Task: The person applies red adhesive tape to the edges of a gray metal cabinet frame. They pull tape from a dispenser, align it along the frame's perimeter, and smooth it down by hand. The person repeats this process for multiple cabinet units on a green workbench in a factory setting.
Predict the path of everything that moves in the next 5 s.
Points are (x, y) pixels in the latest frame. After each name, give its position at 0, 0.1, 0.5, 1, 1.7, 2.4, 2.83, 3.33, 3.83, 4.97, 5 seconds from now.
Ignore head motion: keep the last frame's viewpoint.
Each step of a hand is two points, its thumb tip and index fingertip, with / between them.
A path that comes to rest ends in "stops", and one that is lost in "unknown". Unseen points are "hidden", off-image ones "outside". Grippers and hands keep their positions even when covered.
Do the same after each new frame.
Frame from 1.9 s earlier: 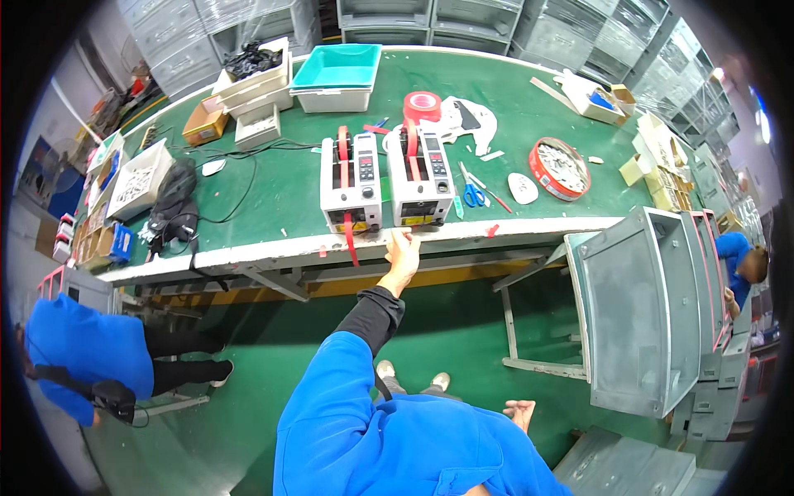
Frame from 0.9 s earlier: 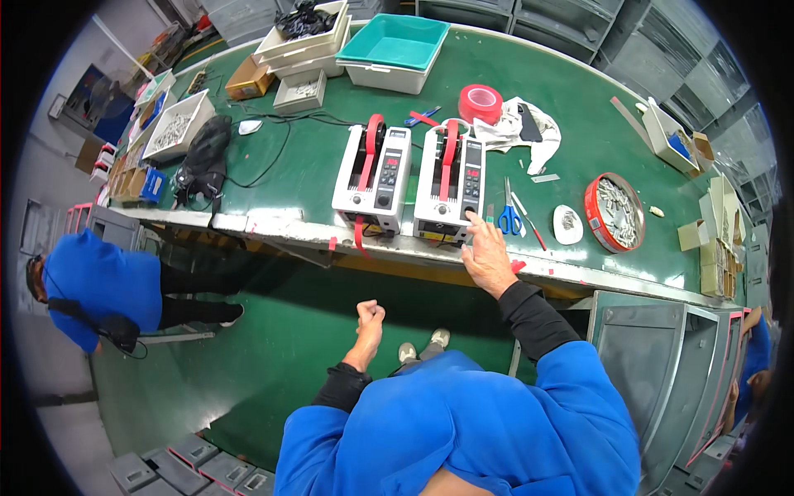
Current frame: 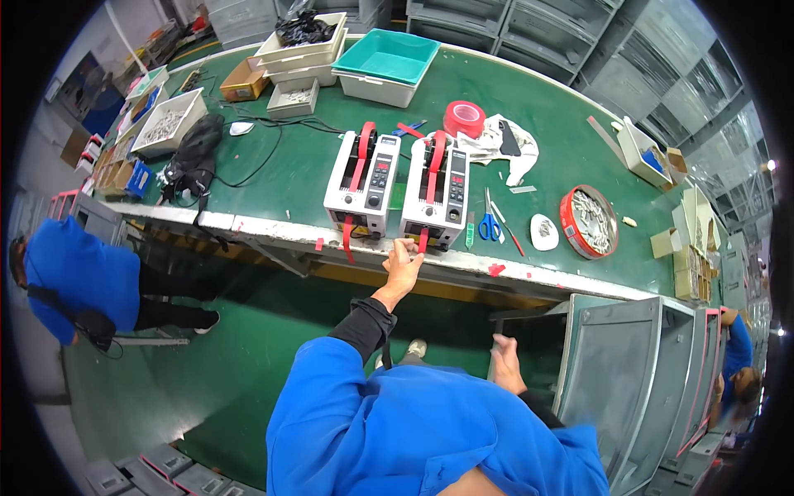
red adhesive tape strip: (423, 241) (419, 246) (416, 264) (407, 278) (403, 304) (388, 319) (365, 344) (345, 454) hidden (630, 453) (632, 455)
left hand: (422, 256)/(411, 242) (415, 262)/(407, 250) (407, 297)/(400, 287) (397, 327)/(390, 316) (387, 374)/(381, 363) (362, 416)/(354, 407) (358, 436)/(350, 430) (339, 493)/(329, 490) (356, 396)/(353, 388) (633, 329)/(636, 310) (640, 319)/(640, 300)
right hand: (497, 352)/(497, 342) (512, 378)/(513, 372) (506, 423)/(507, 423) (504, 387)/(504, 386) (471, 350)/(470, 346) (470, 260)/(470, 257) (459, 236)/(461, 219) (454, 242)/(452, 225) (455, 263)/(457, 240) (673, 447)/(672, 447) (672, 447)/(672, 447)

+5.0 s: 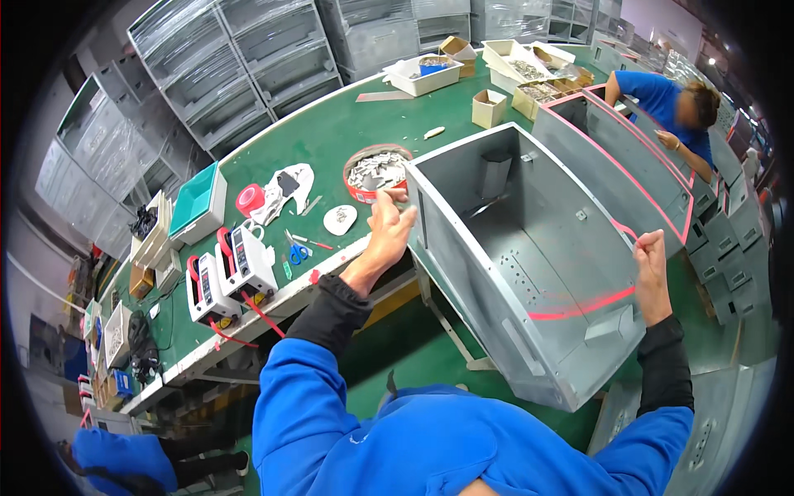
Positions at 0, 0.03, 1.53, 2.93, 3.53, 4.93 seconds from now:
red adhesive tape strip: (586, 308) (588, 307) (451, 220) (437, 205) (437, 206) (469, 246)
left hand: (411, 213)/(399, 198) (412, 199)/(398, 187) (417, 184)/(419, 175) (419, 185)/(421, 175) (421, 185)/(422, 175) (413, 179)/(412, 167)
right hand: (640, 247)/(641, 248) (638, 248)/(639, 249) (457, 231)/(456, 224) (449, 226)/(447, 218) (449, 227)/(446, 220) (527, 315)/(534, 325)

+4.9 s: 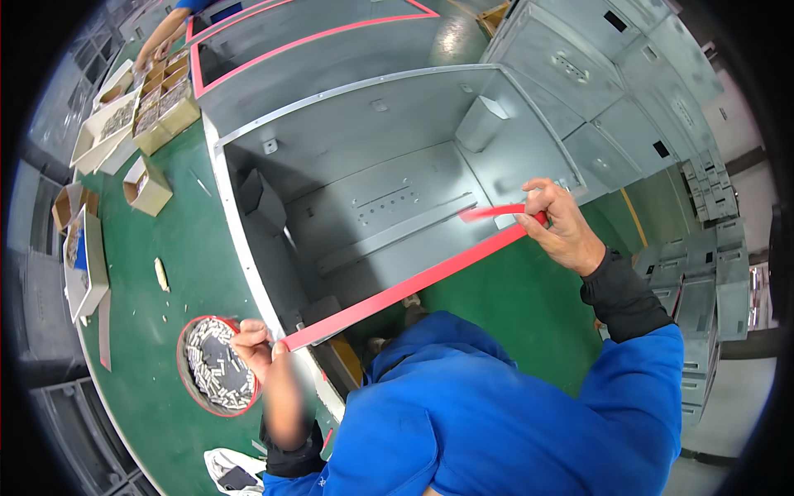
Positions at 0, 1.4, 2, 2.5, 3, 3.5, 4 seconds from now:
red adhesive tape strip: (434, 274) (458, 260) (440, 270) (457, 260) (491, 242) (499, 235) (494, 239)
left hand: (282, 341)/(258, 338) (271, 347)/(247, 344) (274, 350)/(244, 348) (350, 354)/(355, 332) (480, 275)/(500, 254) (482, 270)/(502, 248) (480, 270)/(504, 255)
right hand: (520, 220)/(536, 216) (526, 213)/(540, 215) (531, 207)/(544, 204) (567, 199)/(574, 189) (574, 195)/(585, 191) (585, 187)/(594, 186) (573, 195)/(581, 194)

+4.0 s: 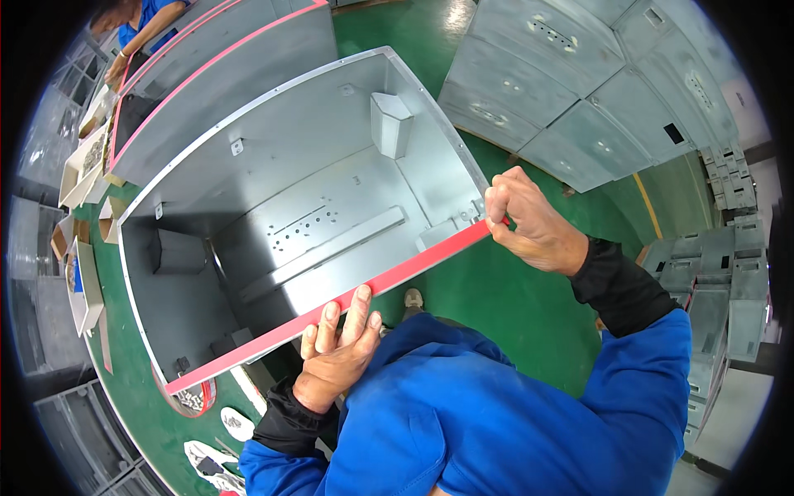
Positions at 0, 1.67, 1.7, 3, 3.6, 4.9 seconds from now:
gray metal cabinet frame: (304, 221) (304, 221) (304, 221) (304, 221) (288, 223) (314, 328)
red adhesive tape strip: (335, 306) (284, 318) (284, 318) (284, 318) (316, 310) (236, 399)
red adhesive tape strip: hidden outside outside (379, 486) (531, 219) (520, 388)
left hand: (363, 320)/(372, 313) (481, 278)/(479, 256) (466, 285)/(461, 264) (412, 382)/(404, 384) (308, 346)/(287, 362) (308, 490)/(294, 491)
right hand: (494, 223)/(505, 223) (485, 215)/(487, 213) (487, 211)/(489, 211) (413, 385)/(406, 379) (510, 162)/(508, 168) (489, 279)/(489, 274)

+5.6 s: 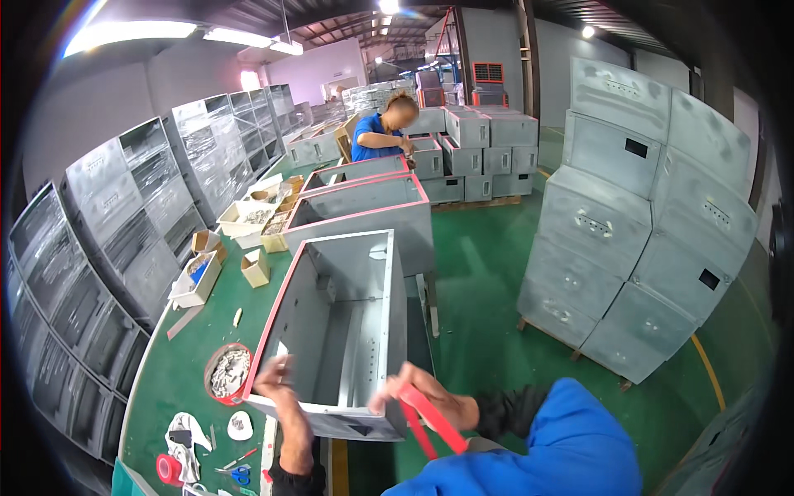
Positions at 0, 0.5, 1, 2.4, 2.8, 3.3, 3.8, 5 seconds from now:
gray metal cabinet frame: (337, 332) (342, 348) stops
red adhesive tape strip: (428, 414) (305, 248) (318, 286) (351, 361) (348, 391) (337, 416) (324, 410) (319, 409)
left hand: (289, 380)/(276, 366) (315, 312)/(321, 304) (332, 322)/(320, 277) (342, 399)/(326, 398) (355, 444)/(343, 449) (390, 428)/(374, 428) stops
right hand: (404, 389)/(402, 396) (329, 168)/(326, 172) (329, 298)/(327, 294) (357, 373)/(356, 362) (385, 384)/(385, 373) (397, 381)/(396, 375) stops

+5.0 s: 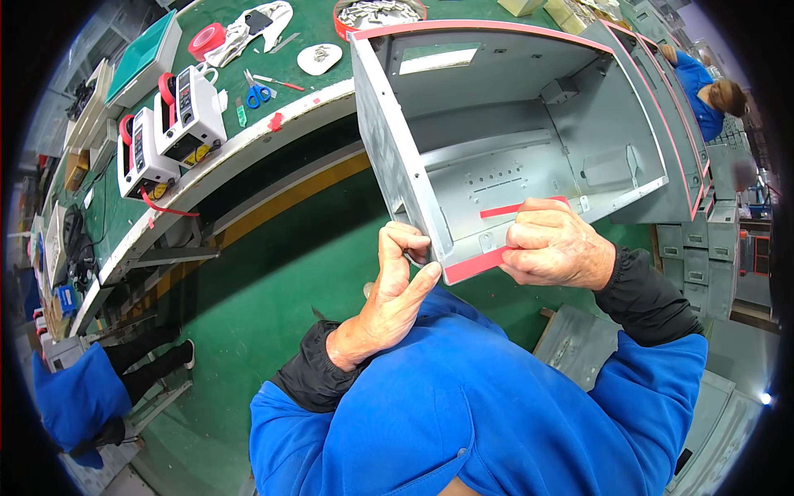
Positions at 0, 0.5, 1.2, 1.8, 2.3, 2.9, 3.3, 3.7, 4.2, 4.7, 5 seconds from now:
red adhesive tape strip: (490, 259) (490, 258) (552, 232) (557, 225) (557, 227) (547, 231) (588, 213) (605, 206) stops
left hand: (438, 269)/(426, 241) (451, 276)/(426, 245) (437, 275)/(403, 247) (421, 283)/(377, 250) (418, 282)/(375, 253) (421, 284)/(375, 252) (413, 284)/(365, 255) (405, 288)/(359, 258) (388, 290)/(350, 259) stops
right hand: (515, 259)/(525, 259) (515, 260)/(526, 259) (606, 197)/(622, 197) (605, 192)/(619, 198) (604, 194)/(619, 201) (607, 194)/(620, 200) (647, 185)/(657, 181) (658, 182)/(665, 178) (653, 182)/(661, 180) (653, 181)/(662, 182) (662, 177)/(669, 177)

